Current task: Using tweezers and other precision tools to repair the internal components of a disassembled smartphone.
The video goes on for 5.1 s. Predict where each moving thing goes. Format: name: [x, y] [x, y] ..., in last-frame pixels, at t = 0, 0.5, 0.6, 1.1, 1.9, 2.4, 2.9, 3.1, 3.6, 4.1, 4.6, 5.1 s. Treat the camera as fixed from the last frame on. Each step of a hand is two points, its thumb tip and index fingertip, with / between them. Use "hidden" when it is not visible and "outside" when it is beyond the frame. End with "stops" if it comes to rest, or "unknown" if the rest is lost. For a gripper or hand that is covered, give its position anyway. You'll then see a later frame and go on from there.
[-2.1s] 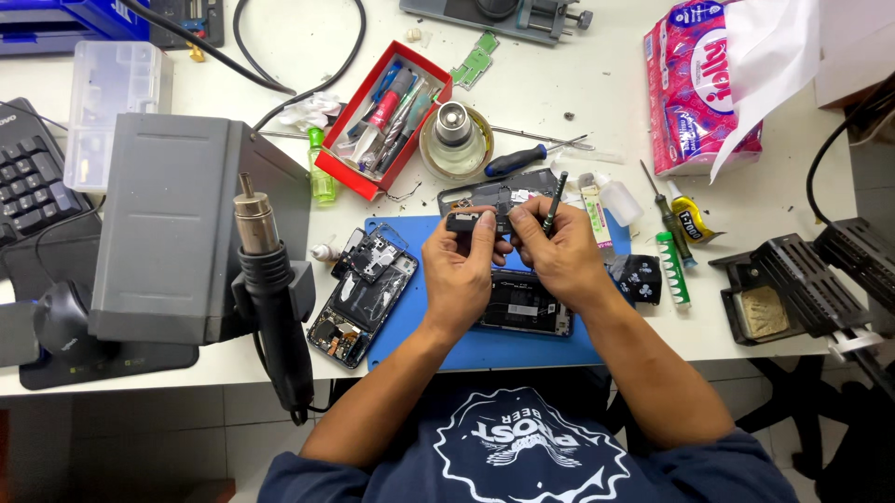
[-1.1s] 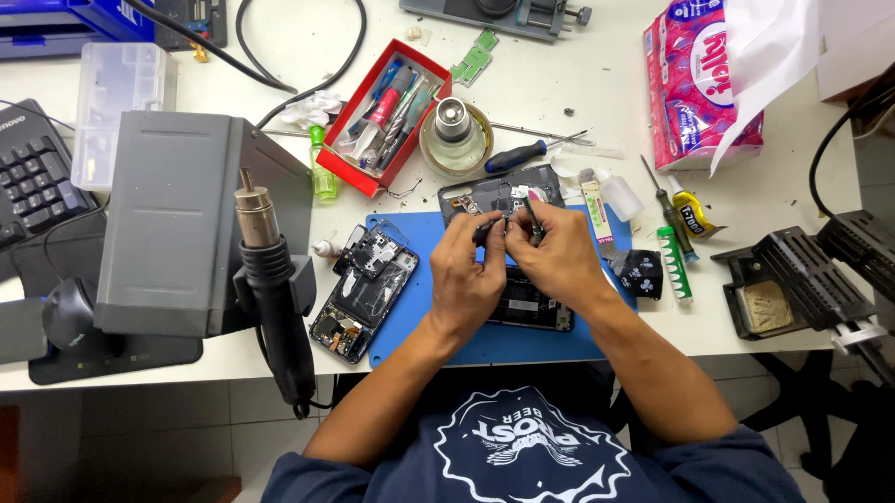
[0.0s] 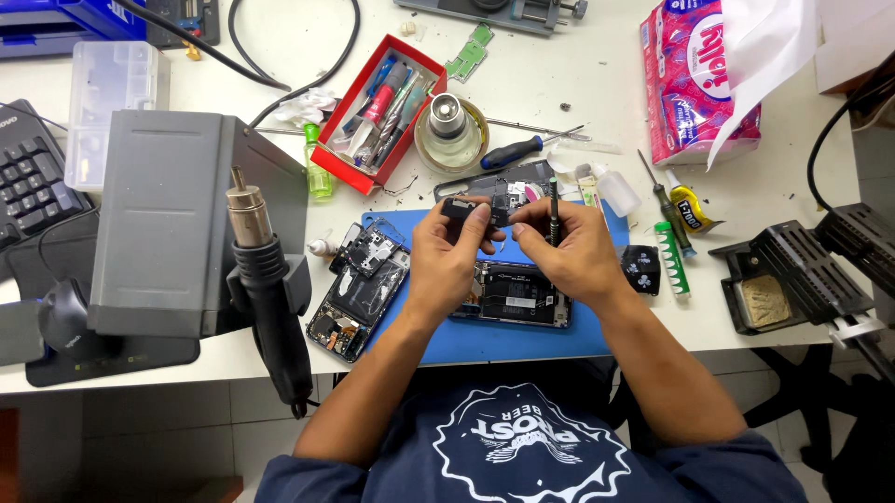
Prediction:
small black phone speaker module: [475, 212] [500, 220] [502, 218] [499, 226] [485, 216] [494, 210] [496, 208] [488, 209] [495, 212] [506, 225] stops
green-handled precision craft knife: [554, 215] [550, 218] [549, 219] [530, 241] [561, 221] [555, 210] [565, 210] [580, 211] [559, 217] [560, 211] [544, 222] [528, 230]
left hand: [482, 210]/[491, 203] [505, 222]/[509, 206] [509, 223]/[515, 208] [505, 224]/[513, 216] [485, 207]/[501, 208] [500, 207]/[506, 202] [501, 208]/[512, 224] [489, 205]/[504, 220] [487, 206]/[509, 221] [503, 218]/[517, 241] [503, 219]/[507, 234] [502, 226]/[507, 244]
right hand: [520, 225]/[512, 220] [524, 214]/[518, 216] [524, 217]/[518, 219] [521, 231]/[515, 232] [549, 216]/[542, 231] [521, 209]/[518, 210] [534, 207]/[523, 222] [550, 196]/[539, 217] [514, 217]/[515, 207] [540, 200]/[530, 214] [514, 224]/[512, 220] [519, 223]/[514, 228]

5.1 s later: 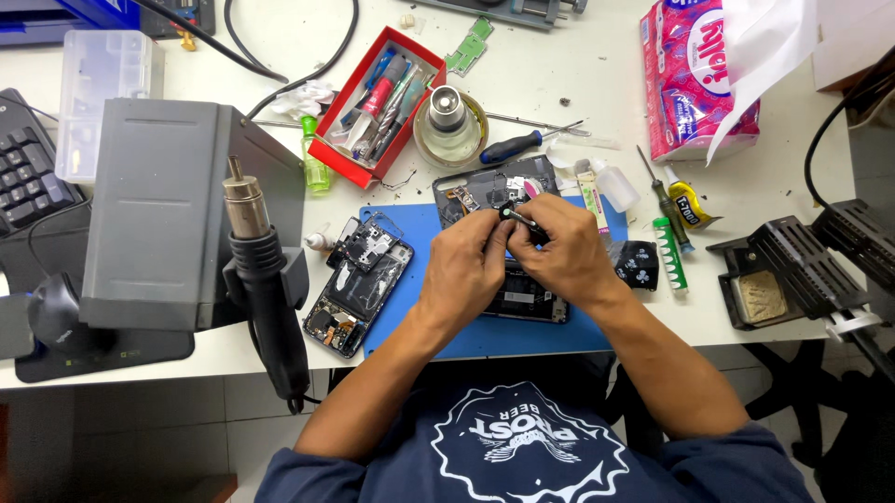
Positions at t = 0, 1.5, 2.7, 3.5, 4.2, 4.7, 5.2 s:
small black phone speaker module: [506, 219] [503, 222] [495, 211] [487, 203] [500, 208] [487, 204] [491, 208]
green-handled precision craft knife: [529, 225] [545, 213] [546, 208] [572, 202] [547, 206] [582, 190] [537, 202]
left hand: [502, 220]/[507, 239] [497, 214]/[505, 234] [496, 205]/[505, 225] [478, 195]/[492, 214] [500, 203]/[512, 222] [479, 198]/[495, 217] [488, 202]/[500, 224]
right hand: [520, 218]/[514, 224] [524, 222]/[514, 224] [513, 204]/[511, 200] [544, 191]/[537, 213] [521, 188]/[518, 199] [557, 171]/[546, 206] [499, 204]/[500, 226]

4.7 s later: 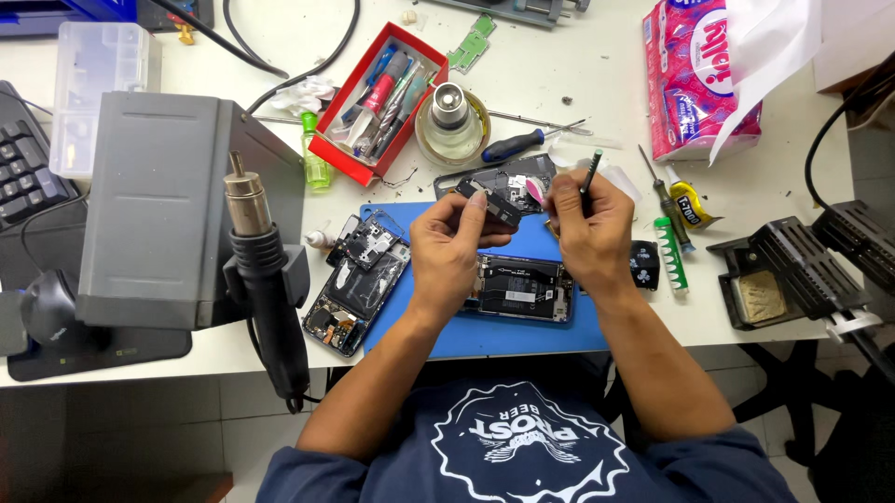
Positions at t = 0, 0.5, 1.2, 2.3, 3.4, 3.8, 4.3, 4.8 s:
small black phone speaker module: [489, 203] [493, 206] [482, 205] [485, 204] [475, 202] [473, 201] [471, 201] [480, 206]
green-handled precision craft knife: [585, 189] [539, 201] [549, 204] [536, 226] [540, 195] [538, 198] [528, 211] [537, 212]
left hand: [481, 197]/[497, 215] [490, 201]/[502, 223] [472, 196]/[490, 211] [483, 211]/[491, 203] [475, 207]/[482, 203] [472, 206]/[480, 200] [475, 202]/[484, 199] [482, 209]/[492, 206]
right hand: [560, 170]/[549, 205] [501, 202]/[501, 225] [519, 219]/[507, 209] [512, 222]/[501, 227] [504, 219]/[501, 217] [498, 224]/[494, 220] [494, 214]/[488, 219] [511, 200]/[505, 232]

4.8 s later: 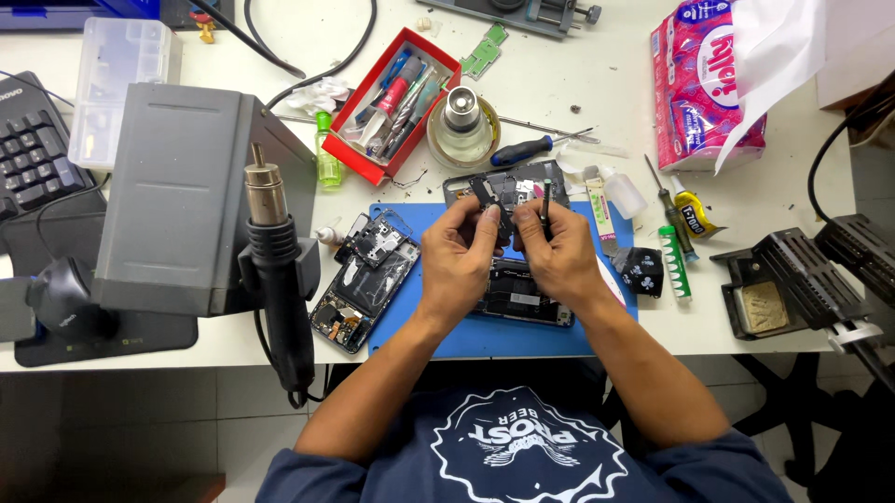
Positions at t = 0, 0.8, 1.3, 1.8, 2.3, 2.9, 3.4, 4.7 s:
green-handled precision craft knife: [545, 214] [546, 214] [552, 194] [610, 189] [585, 223] [569, 244] [556, 244] [543, 254]
right hand: [519, 202]/[513, 233] [519, 209]/[511, 221] [525, 205]/[516, 198] [654, 166]/[586, 171] [548, 207]/[549, 193] [524, 222]/[516, 211] [516, 218]/[511, 207] [510, 227]/[506, 213]

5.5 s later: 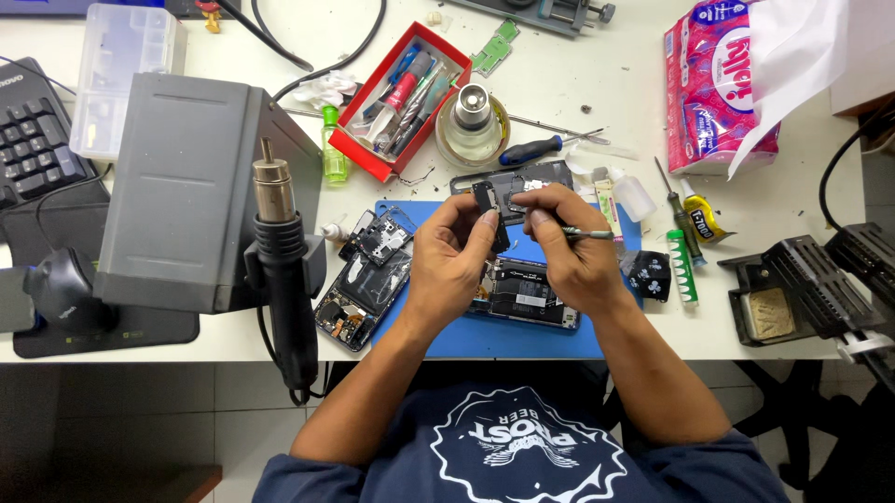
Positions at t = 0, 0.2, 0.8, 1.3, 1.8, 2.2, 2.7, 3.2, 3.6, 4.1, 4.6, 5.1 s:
small black phone speaker module: [491, 217] [496, 211] [506, 210] [505, 209] [499, 214] [501, 216] [499, 218] [501, 223] [504, 229] [510, 237] [516, 240] [525, 232]
green-handled precision craft knife: [566, 229] [563, 229] [580, 213] [568, 221] [564, 217] [566, 224] [561, 230] [564, 228] [555, 227] [554, 233] [562, 231] [574, 225]
left hand: [495, 215]/[501, 207] [495, 216]/[500, 207] [479, 207]/[494, 188] [484, 209]/[496, 198] [486, 213]/[495, 204] [492, 217]/[502, 205] [486, 214]/[497, 205] [487, 209]/[499, 207] [482, 218]/[492, 223] [491, 221]/[497, 234] [477, 198]/[488, 222] [507, 219]/[516, 220]
right hand: [539, 209]/[514, 197] [508, 222]/[505, 207] [527, 212]/[519, 206] [515, 209]/[508, 203] [508, 209]/[497, 201] [512, 216]/[502, 204] [509, 218]/[502, 207] [512, 222]/[499, 213] [518, 229]/[506, 222] [524, 238]/[509, 231] [516, 237]/[504, 227] [526, 233]/[521, 224]

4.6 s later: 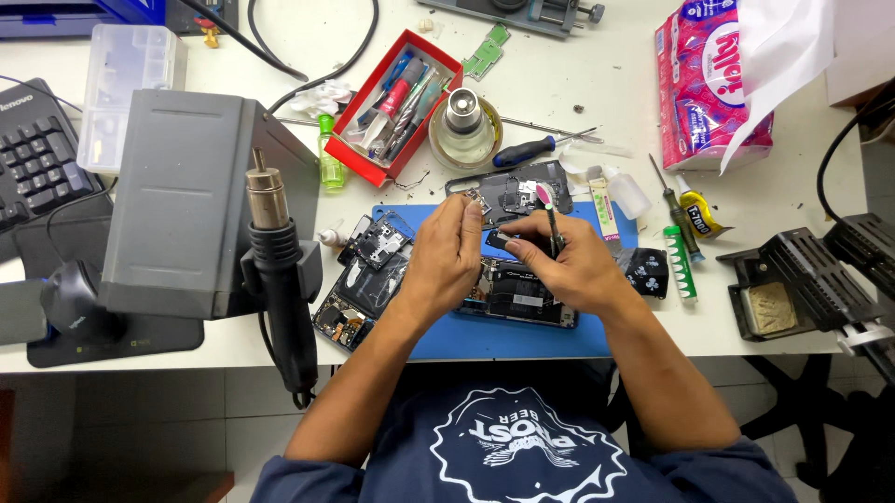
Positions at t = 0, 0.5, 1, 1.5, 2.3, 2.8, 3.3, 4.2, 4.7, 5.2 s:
small black phone speaker module: [509, 242] [517, 233] [519, 236] [525, 226] [545, 215] [546, 218] [545, 218] [543, 222] stops
green-handled precision craft knife: [554, 232] [566, 225] [571, 224] [589, 221] [595, 210] [596, 211] [594, 213] [592, 215] [585, 216] [569, 223]
left hand: [469, 202]/[481, 225] [499, 221]/[508, 222] [500, 223]/[502, 230] [501, 224]/[517, 219] [510, 227]/[516, 212] [510, 227]/[516, 217] [509, 227]/[516, 218] [506, 226]/[514, 222] [509, 222]/[515, 218] [509, 220]/[512, 226]
right hand: [509, 239]/[497, 230] [519, 235]/[514, 226] [522, 226]/[517, 228] [532, 224]/[532, 210] [538, 204]/[531, 205] [535, 206]/[528, 207] [534, 206]/[528, 209] [530, 209]/[525, 210] [530, 209]/[523, 214] [533, 219]/[527, 220]

